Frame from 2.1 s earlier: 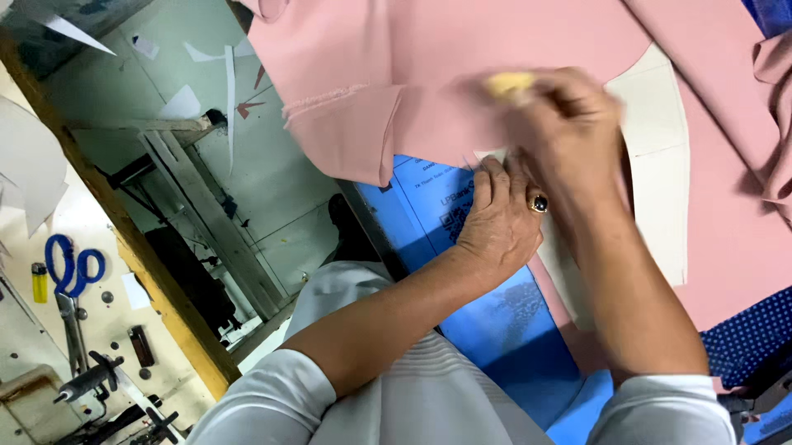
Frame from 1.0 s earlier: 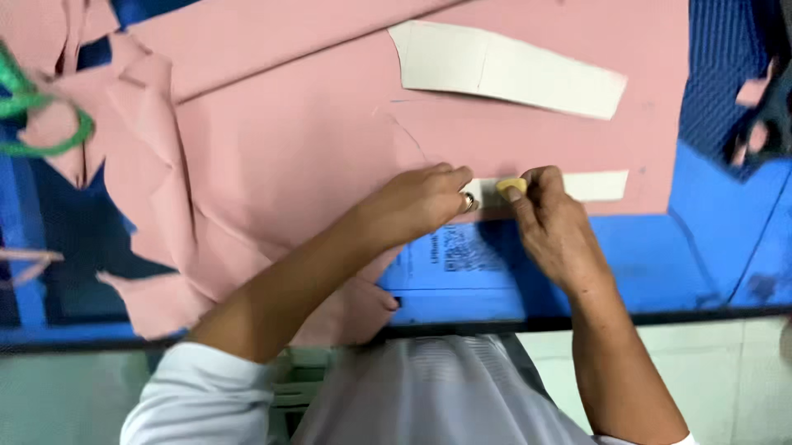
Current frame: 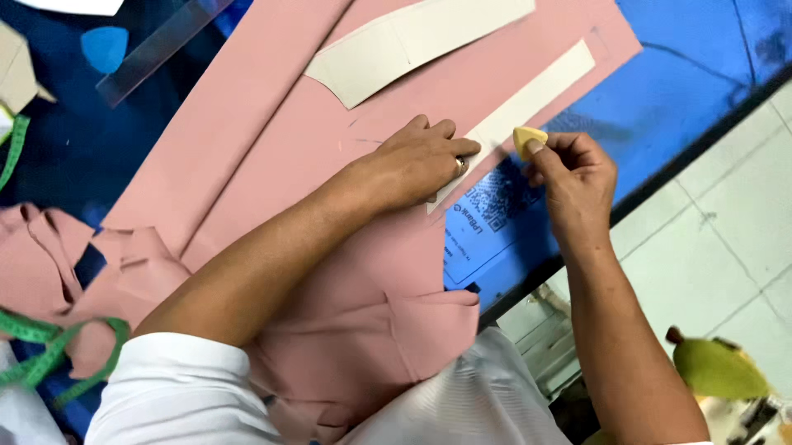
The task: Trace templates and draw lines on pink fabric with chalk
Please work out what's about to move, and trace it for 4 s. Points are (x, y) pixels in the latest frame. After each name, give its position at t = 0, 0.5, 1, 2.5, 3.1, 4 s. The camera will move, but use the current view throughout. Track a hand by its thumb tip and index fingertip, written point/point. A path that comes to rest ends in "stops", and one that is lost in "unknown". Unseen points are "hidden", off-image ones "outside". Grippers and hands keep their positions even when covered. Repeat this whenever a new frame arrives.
yellow tailor's chalk: (528, 140) (493, 159) (493, 157) (465, 187) (439, 218) (429, 224)
left hand: (428, 195)/(451, 175) (423, 197)/(459, 174) (430, 185)/(454, 173) (443, 194)/(456, 179) (441, 184)/(452, 179) (477, 155)/(482, 158)
right hand: (530, 140)/(535, 142) (502, 159)/(512, 157) (503, 159)/(511, 150) (475, 189)/(476, 182) (448, 220)/(449, 211) (431, 225)/(438, 224)

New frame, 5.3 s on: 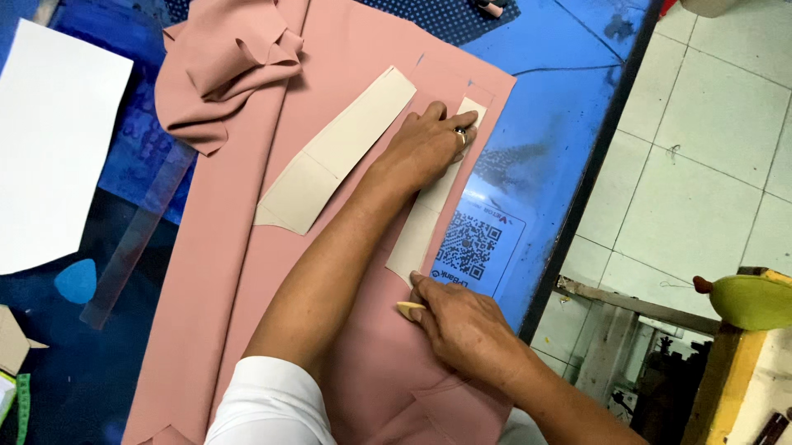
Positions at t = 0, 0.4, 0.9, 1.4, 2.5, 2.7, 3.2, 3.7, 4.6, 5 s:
yellow tailor's chalk: (410, 309) (495, 131) (493, 113) (487, 123) (489, 124) (487, 130) (464, 187) (431, 242) (475, 162) (471, 161)
narrow cream paper template: (433, 198) (436, 198) (438, 197) (440, 198) (443, 197) (443, 198) (446, 193) (443, 198) (446, 180) (450, 176)
left hand: (455, 141)/(460, 145) (452, 154)/(454, 148) (453, 139)/(465, 147) (458, 136)/(471, 139) (454, 131)/(476, 134) (452, 131)/(475, 133) (448, 134)/(464, 144) (446, 145)/(455, 150) (439, 202)/(437, 204) (435, 214)/(446, 200)
right hand: (405, 306)/(414, 288) (500, 130)/(504, 130) (507, 110)/(496, 105) (503, 126)/(486, 130) (503, 123)/(490, 118) (501, 130)/(489, 121) (484, 185)/(466, 186) (442, 244)/(450, 244) (483, 161)/(490, 151) (485, 156)/(486, 149)

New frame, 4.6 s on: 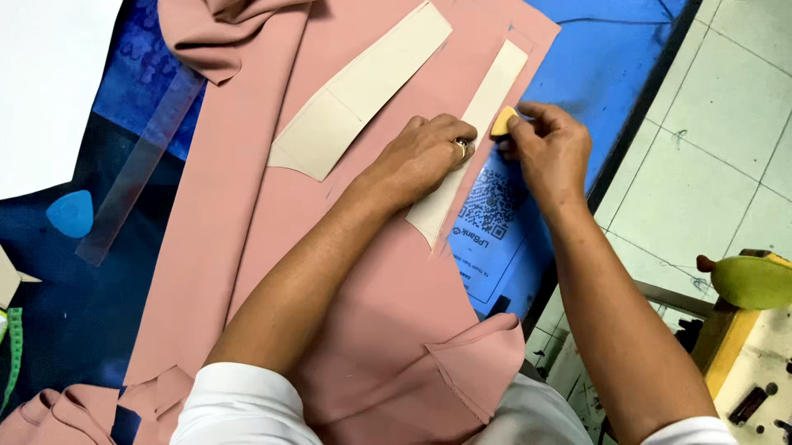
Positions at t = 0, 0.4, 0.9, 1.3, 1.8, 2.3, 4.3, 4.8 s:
yellow tailor's chalk: (504, 121) (498, 120) (474, 165) (447, 242) (484, 239) (590, 55) (516, 79) (556, 31)
narrow cream paper template: (470, 138) (474, 135) (472, 132) (477, 135) (484, 114) (473, 121) (382, 154) (382, 154)
clear plastic ruler: (140, 164) (140, 164) (140, 164) (140, 164) (140, 164) (140, 164) hidden (346, 404)
left hand: (461, 162)/(458, 164) (454, 175)/(467, 161) (453, 175)/(463, 162) (454, 176)/(463, 165) (464, 149)/(473, 155) (491, 144)/(489, 156) unknown
right hand: (513, 120)/(520, 110) (514, 115)/(516, 107) (485, 161)/(486, 154) (459, 225)/(458, 219) (494, 246)/(483, 217) (586, 56)/(584, 52) (520, 76)/(518, 76) (562, 22)/(559, 17)

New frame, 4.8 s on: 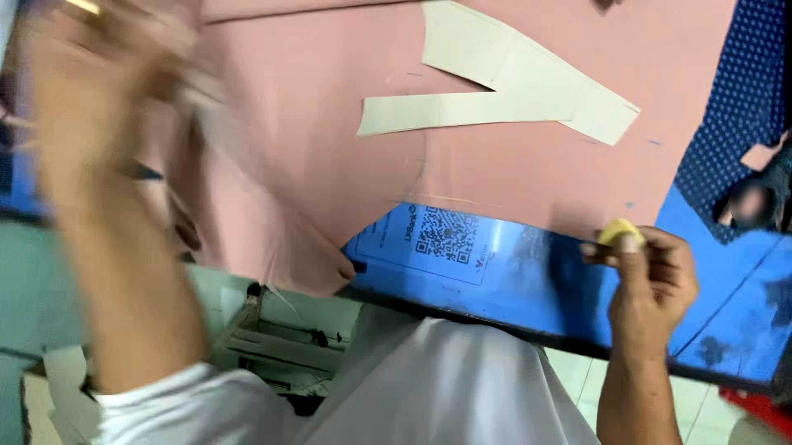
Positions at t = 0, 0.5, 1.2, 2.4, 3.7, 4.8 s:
yellow tailor's chalk: (620, 234) (573, 281) (643, 210) (623, 255) (373, 153) (587, 193)
clear plastic ruler: (217, 130) (393, 227) (490, 205) (520, 200) (467, 200) (484, 196)
left hand: (365, 56)/(350, 45) (473, 264)/(458, 261) (450, 210)/(435, 190) (472, 195)/(436, 178) (475, 199)/(446, 194) (586, 224)/(550, 215)
right hand: (629, 235)/(635, 233) (576, 281)/(571, 276) (653, 213)/(652, 207) (622, 258)/(622, 254) (375, 154)/(365, 146) (585, 199)/(577, 189)

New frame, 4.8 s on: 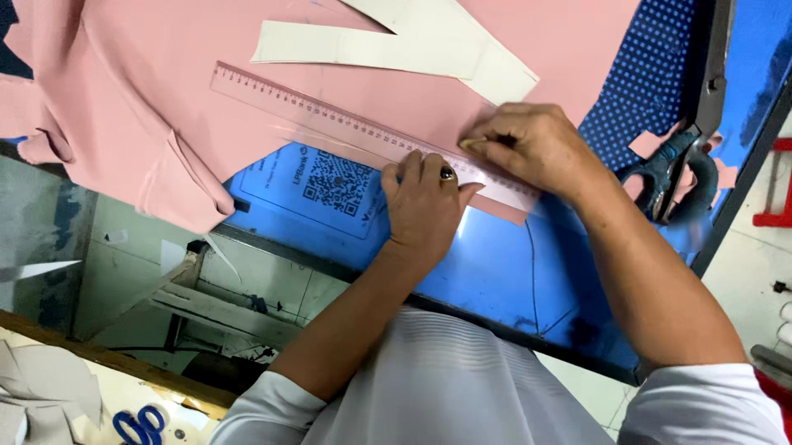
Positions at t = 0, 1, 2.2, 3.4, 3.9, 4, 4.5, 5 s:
yellow tailor's chalk: (471, 145) (557, 184) (521, 167) (528, 257) (506, 199) (498, 194) (489, 189) (444, 176)
clear plastic ruler: (375, 138) (376, 151) (497, 161) (474, 151) (275, 148) (282, 150) (270, 126) (242, 114)
left hand: (478, 185)/(444, 170) (411, 184)/(403, 153) (499, 159)/(500, 139) (475, 148)/(480, 126) (300, 156)/(283, 153) (308, 162)/(288, 156) (315, 138)/(291, 137) (316, 136)/(289, 147)
right hand: (468, 151)/(463, 140) (555, 191)/(561, 185) (523, 167)/(535, 158) (518, 264)/(531, 248) (511, 201)/(517, 185) (501, 194)/(501, 181) (489, 192)/(489, 184) (448, 178)/(445, 176)

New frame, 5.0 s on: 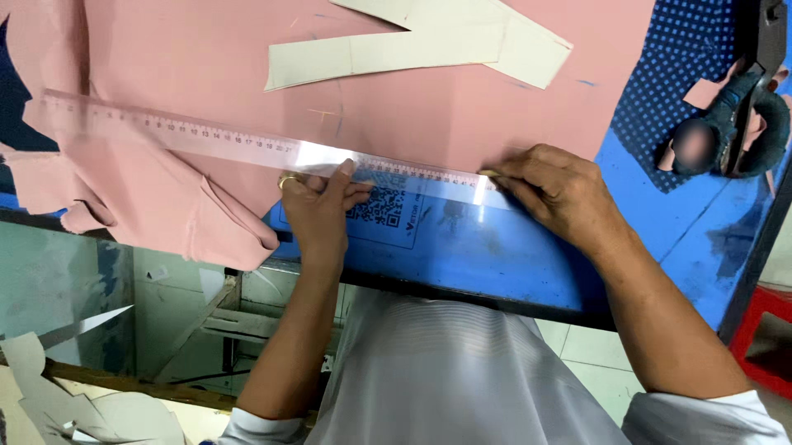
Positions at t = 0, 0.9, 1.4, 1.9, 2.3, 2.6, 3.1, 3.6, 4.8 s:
yellow tailor's chalk: (490, 174) (431, 163) (420, 162) (336, 149) (339, 151) (272, 149) (432, 151) (662, 149) (536, 40)
narrow cream paper template: (385, 52) (385, 52) (385, 52) (385, 52) (385, 52) (385, 52) (385, 52) (385, 52) outside
clear plastic ruler: (270, 151) (218, 156) (205, 148) (114, 169) (152, 152) (98, 143) (229, 166) (592, 73) outside
left hand: (347, 157)/(320, 174) (252, 154)/(234, 171) (252, 148)/(225, 167) (228, 164)/(223, 180) (208, 152)/(195, 164) (203, 153)/(196, 157) (261, 172)/(264, 179) (437, 170)/(416, 109) (248, 27)/outside
right hand: (494, 176)/(491, 174) (434, 171)/(430, 164) (428, 165)/(418, 156) (341, 154)/(335, 149) (344, 155)/(338, 150) (270, 148)/(265, 143) (439, 142)/(443, 142) (679, 149)/(679, 155) (542, 27)/(552, 15)

